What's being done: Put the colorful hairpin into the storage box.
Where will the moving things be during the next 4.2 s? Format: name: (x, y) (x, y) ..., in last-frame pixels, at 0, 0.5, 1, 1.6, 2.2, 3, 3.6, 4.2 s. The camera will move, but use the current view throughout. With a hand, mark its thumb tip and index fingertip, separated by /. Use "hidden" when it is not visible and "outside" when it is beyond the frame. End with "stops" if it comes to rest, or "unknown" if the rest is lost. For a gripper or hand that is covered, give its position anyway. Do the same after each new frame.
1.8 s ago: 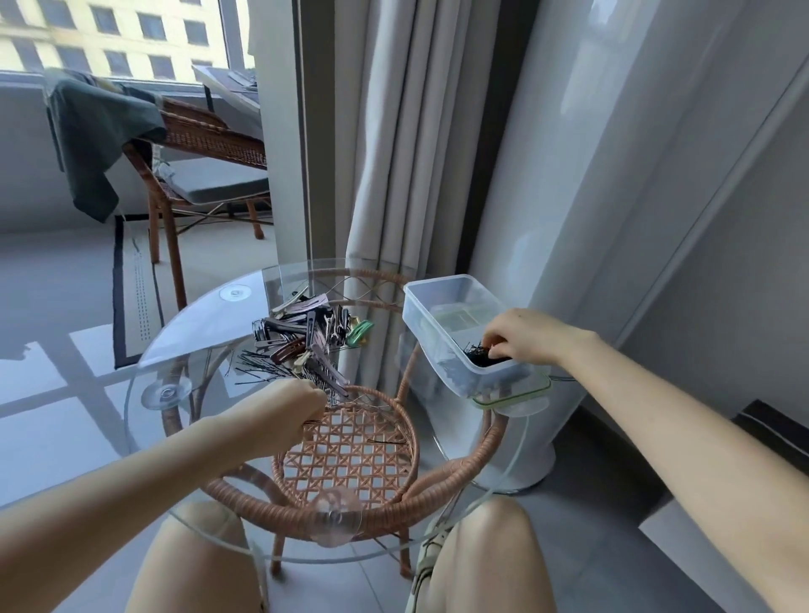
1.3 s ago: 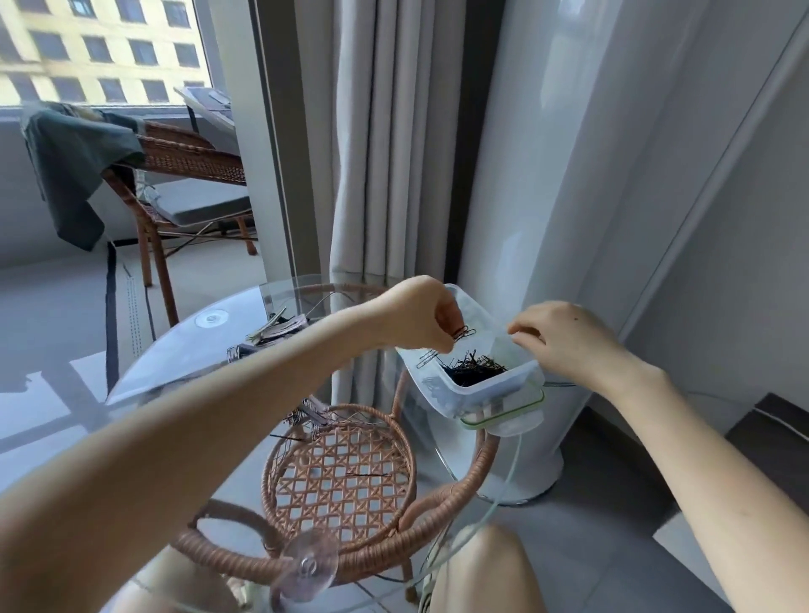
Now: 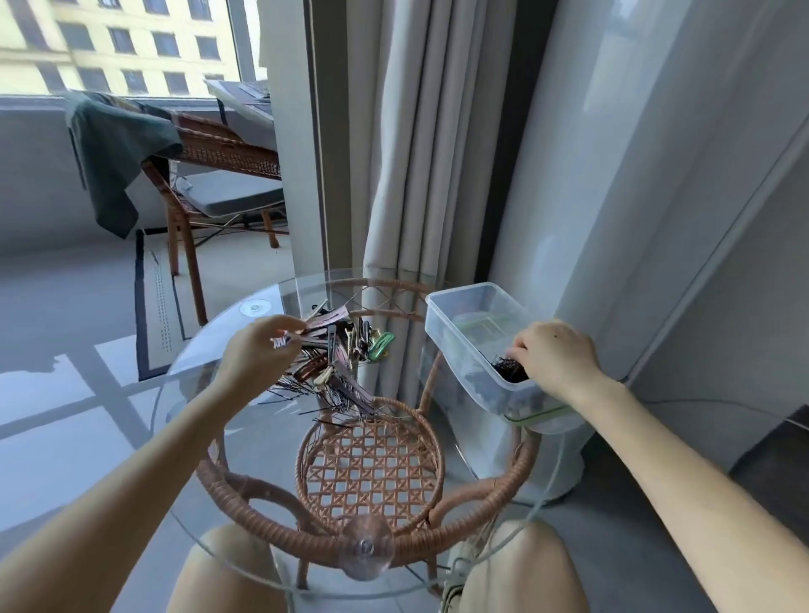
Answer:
clear plastic storage box: (493, 348) (493, 348) (493, 348) (493, 348) (501, 346) (472, 356) stops
pink hair clip: (329, 317) (329, 317) (320, 355) (324, 438) stops
bunch of long dark hair clips: hidden (358, 401) (354, 421) (334, 499) stops
bunch of cream and black clips: hidden hidden hidden hidden hidden hidden (351, 395) (436, 290)
slim beige hair clip: hidden hidden hidden (310, 386) (310, 386) (311, 385) (308, 380) (296, 341)
left hand: (300, 338)/(308, 325) (300, 300)/(298, 299) (315, 329)/(325, 334) (244, 372)/(240, 363) (289, 355)/(291, 351) (306, 413)/(309, 378) (294, 397)/(297, 380) (283, 353)/(286, 344)
right hand: (509, 337)/(518, 347) (365, 311)/(386, 303) (334, 339)/(325, 339) (388, 391)/(386, 376) (454, 340)/(466, 329) (316, 424)/(344, 369) (333, 377)/(338, 376) (433, 274)/(433, 273)

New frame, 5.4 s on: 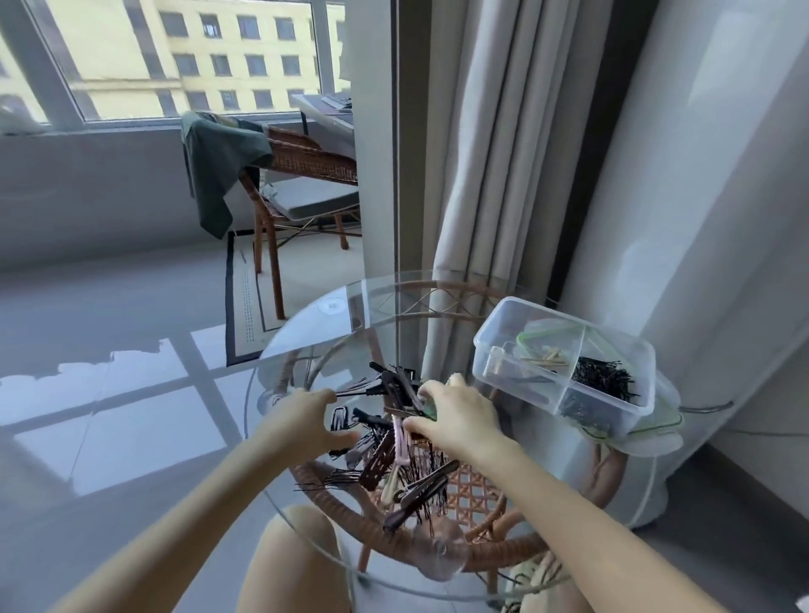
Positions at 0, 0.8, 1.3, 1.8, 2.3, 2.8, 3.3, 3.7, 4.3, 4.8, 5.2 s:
green hair clip: (427, 409) (522, 343) (507, 342) (507, 342) (507, 342) (507, 342) (507, 342) hidden hidden hidden hidden
yellow hair clip: hidden (446, 446) (446, 446) (446, 446) (446, 446) (446, 446) (446, 446) (446, 446) (442, 463) (459, 436) (452, 420)
bunch of long dark hair clips: (420, 497) (420, 497) (420, 497) (420, 497) (420, 497) (420, 497) (420, 497) (420, 497) (422, 486) (430, 460) (388, 413)
pair of black duckbill clips: hidden (373, 414) (372, 393) (380, 407) (371, 389) (373, 354) (477, 292) (507, 340) hidden hidden hidden
long black hair clip: hidden (395, 378) (387, 375) (416, 355) (468, 344) (520, 334) hidden hidden hidden hidden hidden
black rectangular snap clip: hidden hidden hidden (426, 426) (426, 426) (420, 407) (515, 348) (528, 345) hidden hidden hidden
left hand: (364, 431)/(339, 396) (363, 413)/(361, 408) (371, 394)/(370, 385) (369, 400)/(367, 394) (359, 387)/(361, 381) (362, 353)/(360, 349) (462, 297)/(459, 288) (510, 318)/(511, 327) (425, 511)/(410, 485) (415, 479)/(394, 484) (394, 405)/(392, 411)
right hand: (402, 417)/(422, 389) (529, 335)/(542, 331) (393, 389)/(392, 367) (424, 355)/(418, 344) (473, 344)/(478, 334) (412, 422)/(421, 421) (523, 326)/(520, 329) (540, 327)/(541, 315) (436, 469)/(428, 444) (468, 432)/(461, 441) (463, 427)/(450, 381)

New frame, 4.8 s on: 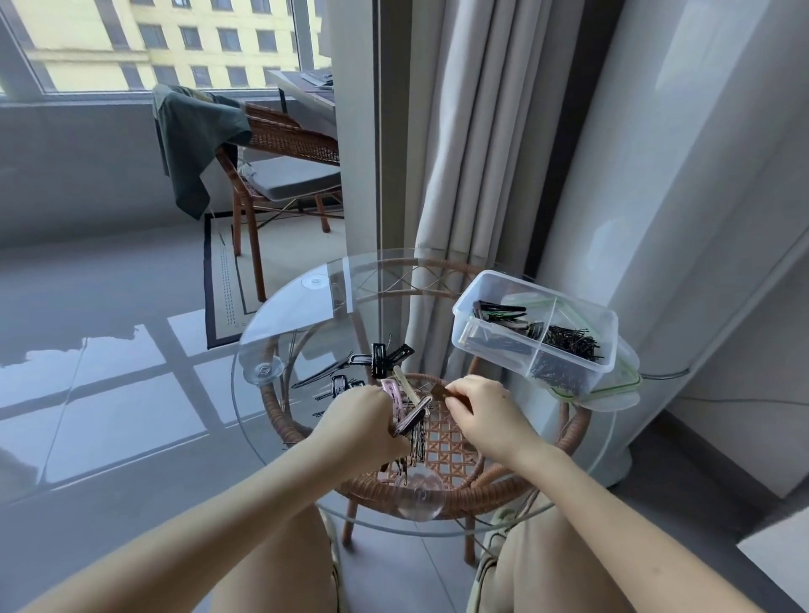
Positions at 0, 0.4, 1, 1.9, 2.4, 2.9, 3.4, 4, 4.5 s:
yellow hair clip: (439, 393) (432, 379) (468, 355) (515, 323) (515, 323) hidden hidden hidden hidden
bunch of long dark hair clips: (412, 416) (373, 374) (426, 346) (499, 307) (499, 307) hidden hidden hidden hidden
black snap clip with beige clip: hidden hidden (404, 371) (385, 370) (407, 332) (527, 289) (499, 310) hidden hidden
left hand: (398, 434)/(378, 438) (378, 366)/(376, 373) (416, 286)/(410, 291) (354, 395)/(354, 381) (343, 365)/(334, 372) (432, 289)/(429, 293) (448, 282)/(442, 285) (511, 302)/(501, 306) (527, 283)/(510, 297)
right hand: (448, 392)/(442, 401) (443, 388)/(431, 347) (477, 290)/(477, 304) (392, 363)/(390, 358) (421, 328)/(417, 323) (532, 284)/(532, 281) (516, 264)/(515, 290) (577, 283)/(586, 311) (610, 307)/(628, 336)

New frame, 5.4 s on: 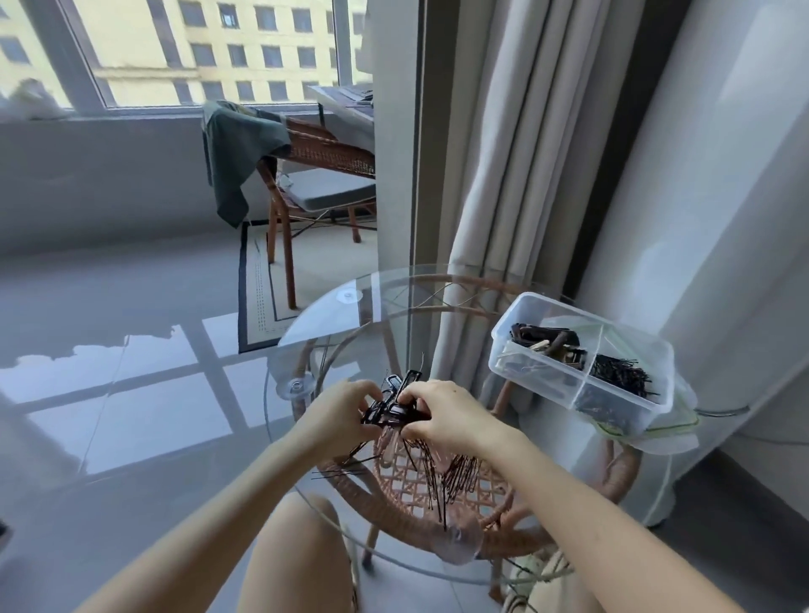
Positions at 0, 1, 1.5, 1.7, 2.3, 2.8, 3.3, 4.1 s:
pink hair clip: (435, 436) (435, 436) (429, 424) (438, 399) (509, 345) (566, 302) (564, 322) (561, 354)
dark snap clip: hidden hidden hidden hidden (404, 387) (407, 389) (411, 391) (457, 354)
left hand: (384, 429)/(385, 391) (488, 323)/(490, 331) (430, 380)/(402, 380) (425, 385)/(408, 385) (410, 325)/(403, 338) (541, 306)/(528, 311) (463, 311)/(473, 314) (461, 351)/(451, 352)
right hand: (400, 425)/(398, 395) (549, 322)/(554, 324) (418, 433)/(447, 445) (440, 402)/(451, 412) (407, 419)/(411, 411) (536, 309)/(549, 321) (524, 335)/(524, 341) (536, 440)/(522, 395)

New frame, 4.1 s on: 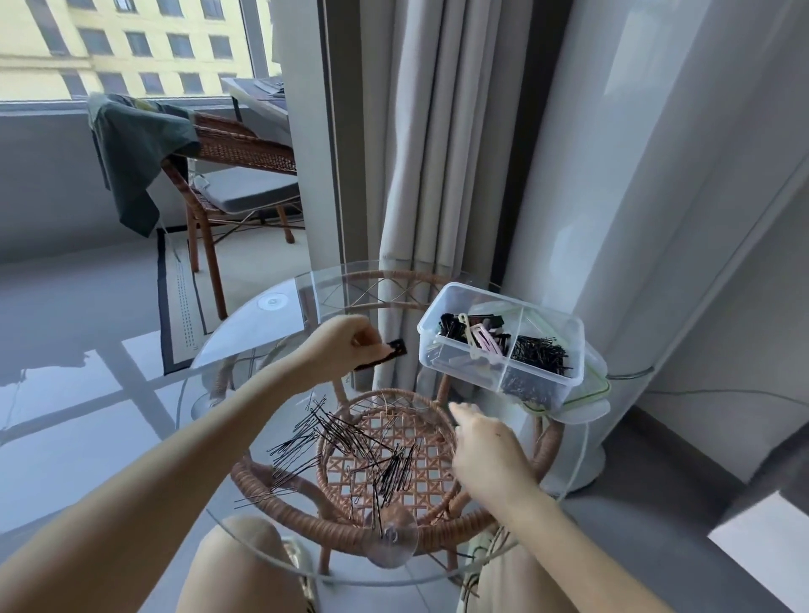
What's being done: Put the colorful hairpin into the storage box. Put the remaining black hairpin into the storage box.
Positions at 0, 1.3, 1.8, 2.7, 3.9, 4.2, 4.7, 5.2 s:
clear plastic storage box: (502, 345) (502, 345) (502, 345) (502, 345) (502, 345) (502, 345) (496, 342) (468, 359)
bunch of black bobby pins: (367, 455) (368, 469) (376, 446) (377, 440) (542, 317) (528, 350) hidden hidden
left hand: (389, 349)/(378, 352) (318, 414)/(320, 399) (345, 386)/(373, 390) (383, 456)/(377, 424) (382, 439)/(384, 422) (370, 433)/(376, 427) (373, 398)/(363, 408) (407, 354)/(393, 366)
right hand: (467, 429)/(452, 386) (376, 420)/(353, 416) (410, 408)/(393, 402) (389, 459)/(361, 427) (549, 327)/(562, 348) (551, 341)/(550, 337) (517, 375)/(532, 388) (473, 353)/(475, 377)

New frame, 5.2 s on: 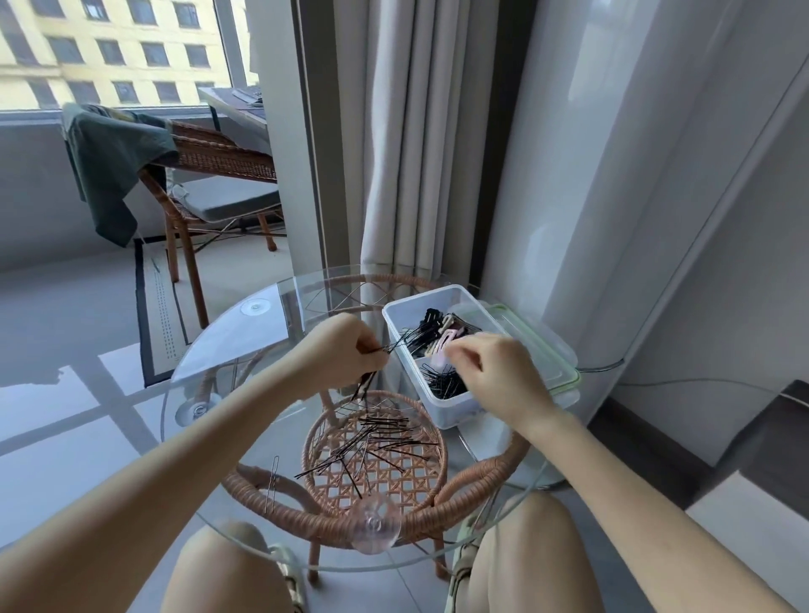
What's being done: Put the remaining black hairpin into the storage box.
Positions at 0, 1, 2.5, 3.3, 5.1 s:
small bunch of black bobby pins: (383, 436) (383, 436) (322, 448) (447, 384) hidden
left hand: (386, 351)/(373, 363) (350, 479)/(336, 419) (324, 461)/(347, 401) (337, 431)/(356, 413) (532, 387)/(525, 387)
right hand: (448, 346)/(451, 370) (380, 495)/(391, 407) (360, 436)/(375, 454) (455, 373)/(452, 372) (644, 463)/(642, 472)

